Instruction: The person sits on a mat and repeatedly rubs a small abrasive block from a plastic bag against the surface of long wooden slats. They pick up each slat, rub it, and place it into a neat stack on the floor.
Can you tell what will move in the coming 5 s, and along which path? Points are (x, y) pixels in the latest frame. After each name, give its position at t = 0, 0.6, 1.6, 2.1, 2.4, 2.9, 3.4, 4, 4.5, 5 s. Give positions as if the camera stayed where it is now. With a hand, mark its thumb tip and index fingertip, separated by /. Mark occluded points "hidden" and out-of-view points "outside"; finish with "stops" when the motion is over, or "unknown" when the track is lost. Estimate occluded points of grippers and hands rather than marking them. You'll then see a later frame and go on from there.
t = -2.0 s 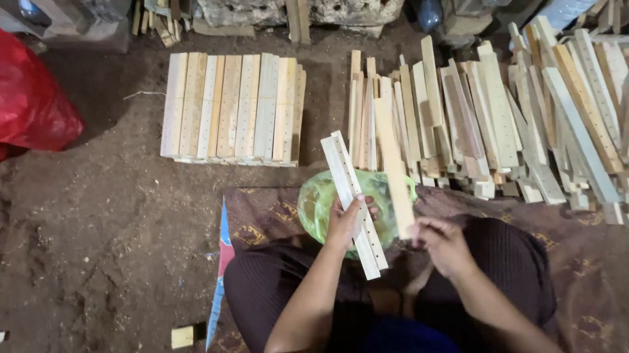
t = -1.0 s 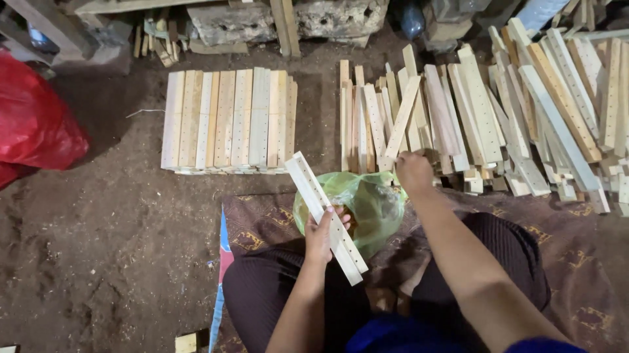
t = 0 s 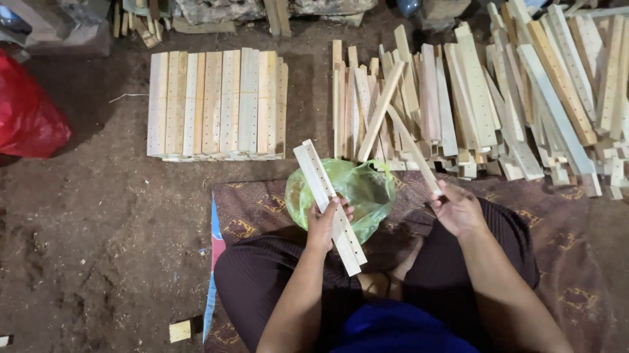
bundle of drilled wooden slats: (330, 207) (329, 208) (331, 208) (332, 208) (331, 210) (334, 211) (334, 210) (333, 210) (342, 209) (344, 210)
plain pale wooden slat: (381, 111) (378, 110) (356, 121) stops
narrow wooden slat: (414, 150) (365, 111) hidden hidden hidden hidden hidden hidden hidden hidden
pinkish wooden slat: (430, 93) (430, 93) (430, 93) (430, 93) (423, 92) (398, 93) (388, 106) stops
left hand: (337, 197)/(332, 198) (335, 198)/(330, 199) (337, 198)/(331, 201) (340, 198)/(335, 200) (339, 201)/(334, 203) (342, 202)/(336, 204) (342, 201)/(336, 204) (341, 199)/(338, 201) (347, 204)/(347, 200) (354, 204)/(346, 199)
right hand: (441, 181)/(442, 185) (367, 155)/(391, 139) (395, 143)/(396, 138) (390, 147)/(404, 146) (380, 135)/(400, 144) (403, 145)/(398, 137) (415, 136)/(418, 135) (409, 148)/(418, 144) (376, 271)/(383, 264) (376, 267)/(375, 266)

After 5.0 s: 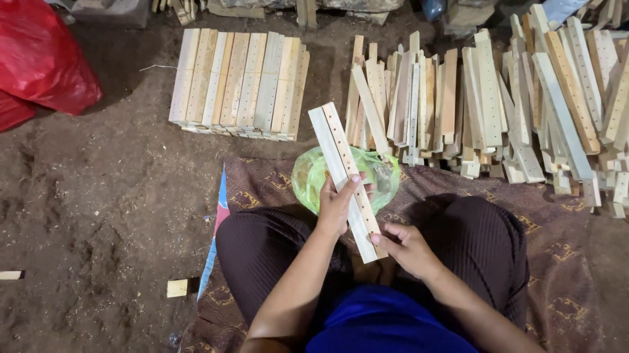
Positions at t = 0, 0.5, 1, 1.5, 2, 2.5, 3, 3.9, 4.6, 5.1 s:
bundle of drilled wooden slats: (348, 182) (350, 183) (346, 184) (308, 180) (325, 188) (335, 190) (360, 204) (358, 216) (317, 185) (335, 181)
left hand: (358, 176)/(351, 173) (355, 171)/(351, 172) (355, 175)/(347, 176) (314, 169)/(307, 170) (332, 178)/(327, 178) (346, 185)/(339, 183) (367, 215)/(361, 204) (361, 233)/(358, 221) (328, 185)/(321, 179) (348, 195)/(340, 188)
right hand: (372, 239)/(370, 238) (367, 272)/(374, 211) (358, 245)/(360, 238) (360, 196)/(356, 196) (360, 186)/(364, 193) (372, 170)/(371, 178) (389, 142)/(394, 126) (383, 172)/(367, 168) (363, 149)/(365, 153) (342, 122)/(349, 94)

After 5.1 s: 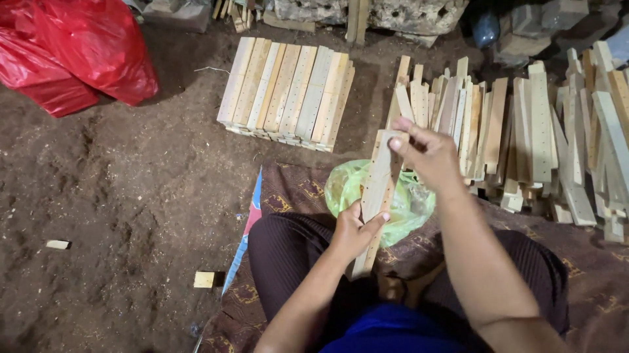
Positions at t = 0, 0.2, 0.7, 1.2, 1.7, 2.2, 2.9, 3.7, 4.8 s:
bundle of drilled wooden slats: (376, 203) (378, 208) (390, 229) (389, 224) (417, 202) (414, 214) (403, 203) (378, 148) (357, 122)
left hand: (387, 218)/(379, 210) (391, 225)/(382, 218) (401, 252)/(398, 244) (404, 236)/(398, 228) (395, 255)/(392, 248) (399, 265)/(394, 261) (402, 248)/(396, 246) (378, 180)/(373, 182) (345, 161)/(340, 165)
right hand: (394, 147)/(404, 121) (393, 142)/(399, 124) (406, 157)/(399, 153) (405, 169)/(392, 175) (462, 122)/(441, 124) (443, 151)/(427, 156) (415, 175)/(393, 186) (378, 157)/(386, 146) (361, 137)/(366, 125)

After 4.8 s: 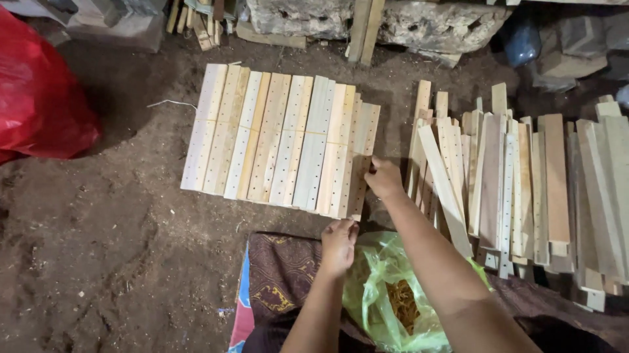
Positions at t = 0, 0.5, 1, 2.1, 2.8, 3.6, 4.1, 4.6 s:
bundle of pale drilled slats with a knot: hidden hidden hidden (519, 201) (526, 257) (478, 334) (456, 320) (432, 305)
left hand: (354, 218)/(348, 223) (346, 231)/(327, 223) (493, 247)/(479, 217) (502, 231)/(494, 218) (547, 326)/(537, 298) (519, 352)/(479, 304) (480, 348)/(470, 332) (449, 304)/(440, 301)
right hand: (368, 175)/(372, 158) outside outside (560, 292)/(551, 276) outside/(562, 340) outside outside (507, 252)/(521, 245)

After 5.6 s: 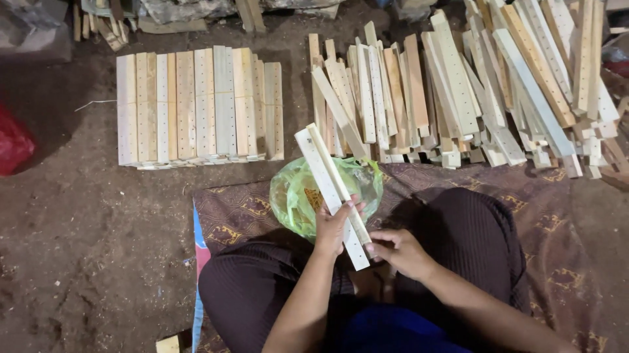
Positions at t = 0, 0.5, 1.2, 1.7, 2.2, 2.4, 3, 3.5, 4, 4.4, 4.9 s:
bundle of pale drilled slats with a knot: (333, 196) (338, 195) (340, 199) (337, 198) (338, 199) (338, 198) (337, 209) (332, 206) (333, 213) (327, 209) (270, 200)
left hand: (351, 202)/(343, 200) (353, 199)/(344, 196) (349, 198)/(350, 198) (349, 207)/(344, 200) (358, 206)/(352, 201) (363, 202)/(353, 199) (341, 193)/(342, 191) (330, 186)/(329, 187) (327, 187)/(327, 189) (326, 189)/(326, 189) (282, 191)/(278, 189)
right hand: (369, 248)/(369, 237) (409, 152)/(413, 156) (390, 236)/(396, 250) (382, 264)/(383, 264) (381, 257)/(384, 246) (367, 238)/(366, 220) (356, 251)/(361, 258) (359, 282)/(351, 251) (365, 297)/(361, 229) (350, 259)/(350, 259) (344, 203)/(344, 204)

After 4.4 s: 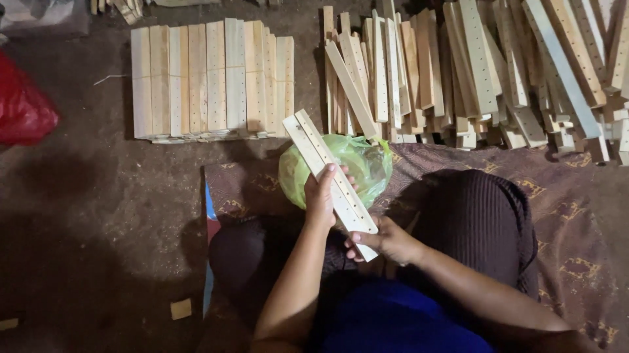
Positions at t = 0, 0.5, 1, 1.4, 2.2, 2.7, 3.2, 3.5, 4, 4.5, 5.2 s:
bundle of pale drilled slats with a knot: (332, 184) (277, 174) (274, 187) (305, 193) (359, 197) (493, 228) (509, 253) (490, 274) (475, 280) (436, 231) (291, 214)
left hand: (332, 164)/(333, 165) (289, 165)/(286, 164) (283, 176)/(278, 178) (318, 185)/(324, 178) (377, 201)/(374, 196) (503, 254)/(501, 241) (515, 281)/(512, 273) (488, 294)/(493, 281) (472, 299)/(480, 281) (442, 240)/(443, 232) (309, 209)/(304, 209)
right hand: (352, 235)/(353, 235) (350, 181)/(351, 181) (337, 201)/(338, 196) (350, 191)/(350, 187) (436, 179)/(433, 179) (511, 250)/(511, 251) (584, 256)/(597, 239) (582, 258)/(583, 243) (547, 281)/(553, 253) (462, 229)/(476, 227) (309, 173)/(311, 154)

